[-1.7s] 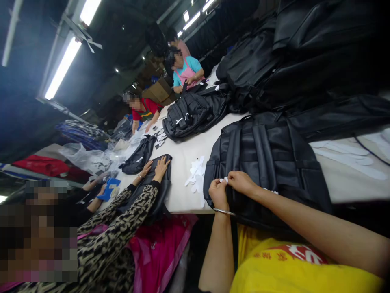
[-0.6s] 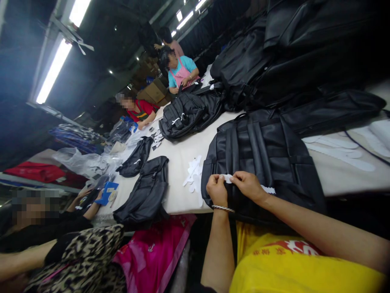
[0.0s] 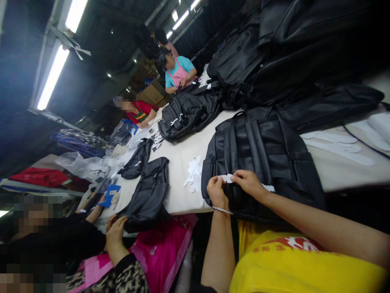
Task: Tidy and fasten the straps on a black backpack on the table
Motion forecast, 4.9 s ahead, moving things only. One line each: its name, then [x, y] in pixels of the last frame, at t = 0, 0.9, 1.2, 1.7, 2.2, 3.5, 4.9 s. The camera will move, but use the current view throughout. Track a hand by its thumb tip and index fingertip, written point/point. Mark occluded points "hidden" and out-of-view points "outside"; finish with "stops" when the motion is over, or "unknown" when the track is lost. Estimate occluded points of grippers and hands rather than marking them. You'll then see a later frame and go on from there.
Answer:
white wrapping strip: [225, 178] [226, 178] [224, 179] [220, 176] [226, 178] [214, 170] [219, 173]
left hand: [221, 177]/[221, 179] [220, 176]/[221, 178] [218, 178]/[219, 178] [222, 177]/[222, 177] [228, 178]/[225, 178] [211, 172]/[214, 175] [219, 175]/[224, 174]
right hand: [231, 177]/[235, 183] [232, 179]/[235, 184] [229, 178]/[232, 182] [238, 176]/[239, 177] [232, 181]/[236, 183] [236, 181]/[231, 171] [230, 167]/[229, 169]

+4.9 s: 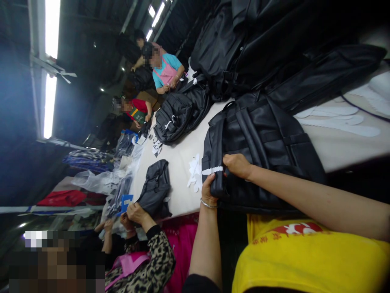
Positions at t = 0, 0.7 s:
left hand: [215, 174]/[220, 172] [220, 182]/[217, 175]

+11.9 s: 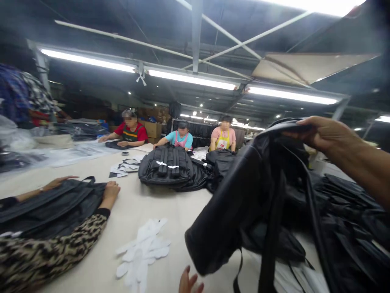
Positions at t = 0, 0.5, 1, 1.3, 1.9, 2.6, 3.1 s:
black backpack with buckled flap: [268, 208] [266, 244] [252, 280] [252, 275] [241, 267] outside [242, 292]
right hand: [297, 123]/[296, 122] [279, 166]/[281, 167] [259, 223]/[264, 211] [271, 263]/[280, 259] unknown

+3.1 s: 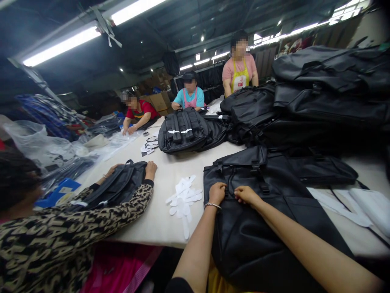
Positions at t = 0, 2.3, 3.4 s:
black backpack with buckled flap: [268, 216] [288, 226] [280, 215]
left hand: [225, 188]/[229, 186] [269, 170]/[274, 178] unknown
right hand: [232, 193]/[234, 195] [379, 251]/[375, 232] [281, 202]/[278, 209]

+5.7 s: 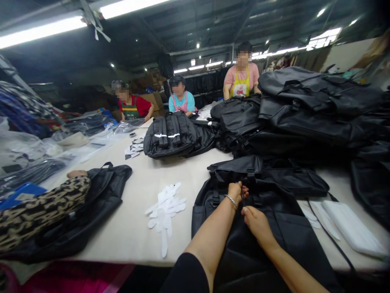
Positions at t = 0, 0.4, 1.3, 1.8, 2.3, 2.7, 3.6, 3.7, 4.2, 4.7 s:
black backpack with buckled flap: [256, 224] [254, 222] [249, 221] [252, 221] [255, 221] [254, 221] [256, 223] [257, 223] [264, 227] [265, 226]
right hand: [245, 208]/[243, 216] [253, 207]/[250, 212] [228, 160]/[225, 158] unknown

